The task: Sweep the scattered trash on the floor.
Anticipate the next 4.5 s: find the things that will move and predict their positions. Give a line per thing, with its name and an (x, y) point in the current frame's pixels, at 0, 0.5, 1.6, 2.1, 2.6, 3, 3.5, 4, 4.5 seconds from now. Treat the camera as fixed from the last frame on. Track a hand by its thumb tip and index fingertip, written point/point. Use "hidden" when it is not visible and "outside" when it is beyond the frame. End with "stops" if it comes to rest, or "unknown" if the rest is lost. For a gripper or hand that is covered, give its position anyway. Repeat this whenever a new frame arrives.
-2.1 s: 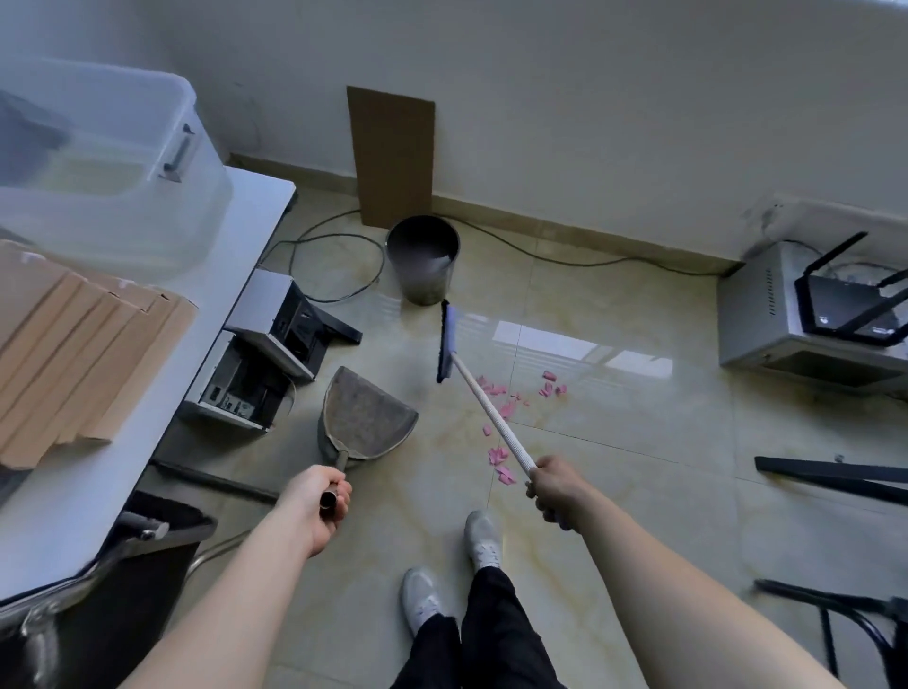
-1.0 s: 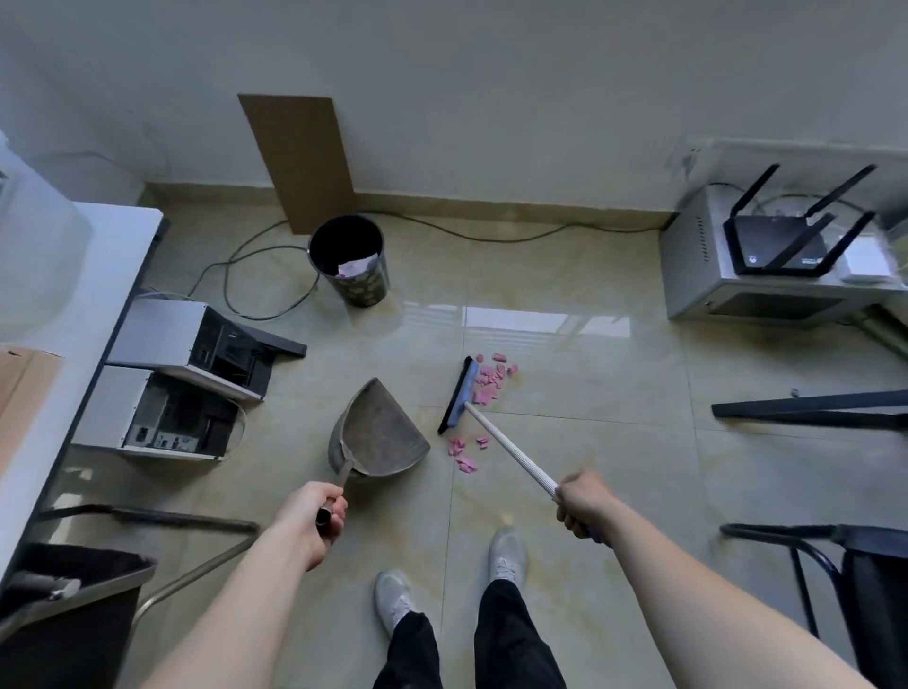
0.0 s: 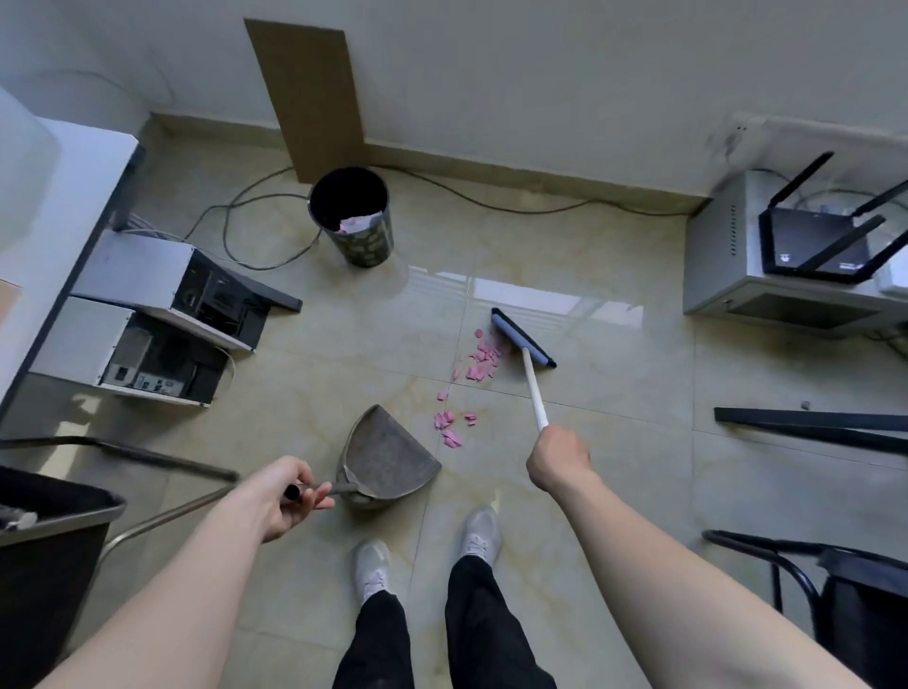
gray long-handled dustpan: (383, 459) (349, 486) (300, 484) (289, 488) (281, 489) (268, 499) (272, 497) (281, 496) (242, 519)
blue broom with white handle: (533, 384) (465, 452) (420, 504) (345, 519) (376, 506) (336, 511) (341, 526) (343, 512) (343, 506)
pink paper scraps: (472, 379) (417, 433) (338, 469) (285, 522) (283, 516) (273, 523) (266, 527) (275, 527) (234, 549)
left hand: (303, 486)/(318, 488) (239, 509)/(250, 528) (214, 475)/(219, 455) (210, 480)/(214, 459) (198, 481)/(208, 462) (168, 518)/(181, 502) (182, 516)/(192, 496) (197, 545)/(200, 559) (167, 559)/(164, 564)
right hand: (551, 453)/(550, 445) (496, 518)/(498, 507) (446, 565)/(445, 571) (419, 547)/(411, 556) (407, 560)/(405, 566) (412, 557)/(396, 563) (391, 581)/(377, 593) (405, 568)/(385, 572) (383, 572)/(370, 575)

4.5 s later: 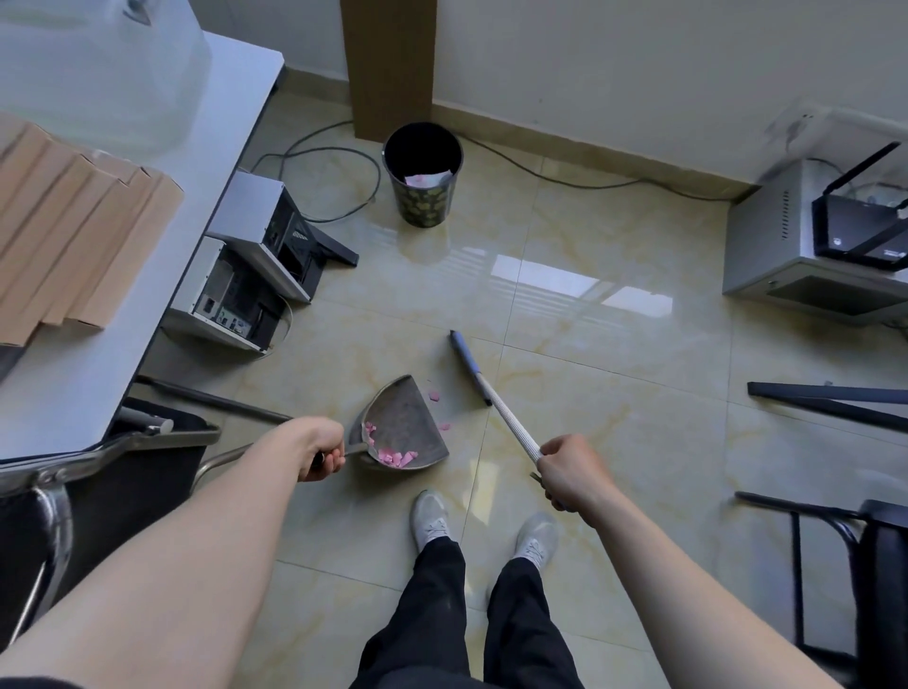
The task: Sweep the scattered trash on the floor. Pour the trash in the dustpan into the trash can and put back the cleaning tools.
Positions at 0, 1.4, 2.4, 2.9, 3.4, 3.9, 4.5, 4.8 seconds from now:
gray long-handled dustpan: (399, 428) (338, 425) (459, 144) outside outside outside outside outside
blue broom with white handle: (506, 415) (471, 418) (560, 230) (586, 112) (566, 29) (543, 30) (557, 44) (575, 50)
pink paper scraps: (393, 453) (339, 453) (452, 183) (467, 34) outside (452, 13) (412, 186) (412, 186)
left hand: (329, 460)/(338, 460) (276, 501)/(281, 499) (393, 238)/(387, 233) (424, 86)/(430, 67) (399, 73)/(404, 69) (399, 66)/(392, 62) (417, 82)/(406, 72) (429, 101)/(420, 87)
right hand: (554, 471)/(539, 475) (537, 457)/(520, 463) (619, 129)/(567, 125) (593, 6)/(599, 29) outside outside outside outside

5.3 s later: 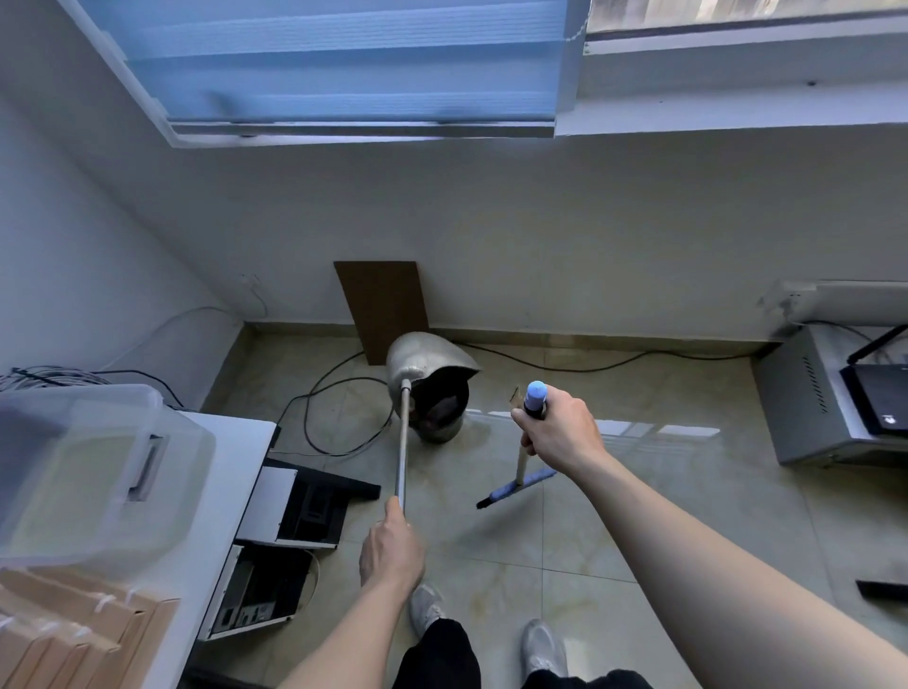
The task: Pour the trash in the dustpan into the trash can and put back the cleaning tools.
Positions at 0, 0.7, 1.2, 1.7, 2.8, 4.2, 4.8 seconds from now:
gray long-handled dustpan: (424, 368) (416, 370) (504, 342) (576, 385) (586, 308) (610, 296) (610, 302)
blue broom with white handle: (522, 457) (522, 495) (583, 508) (670, 451) (669, 280) (682, 248) (679, 257)
left hand: (400, 523)/(396, 500) (393, 539)/(385, 512) (457, 460)/(461, 464) (546, 411)/(549, 406) (575, 306)/(580, 304) (597, 322)/(596, 329) (611, 320)/(589, 342)
right hand: (520, 411)/(531, 422) (529, 439)/(539, 455) (581, 423)/(591, 438) (682, 381)/(690, 398) (676, 257)/(686, 265) (679, 205)/(692, 210) (673, 213)/(692, 216)

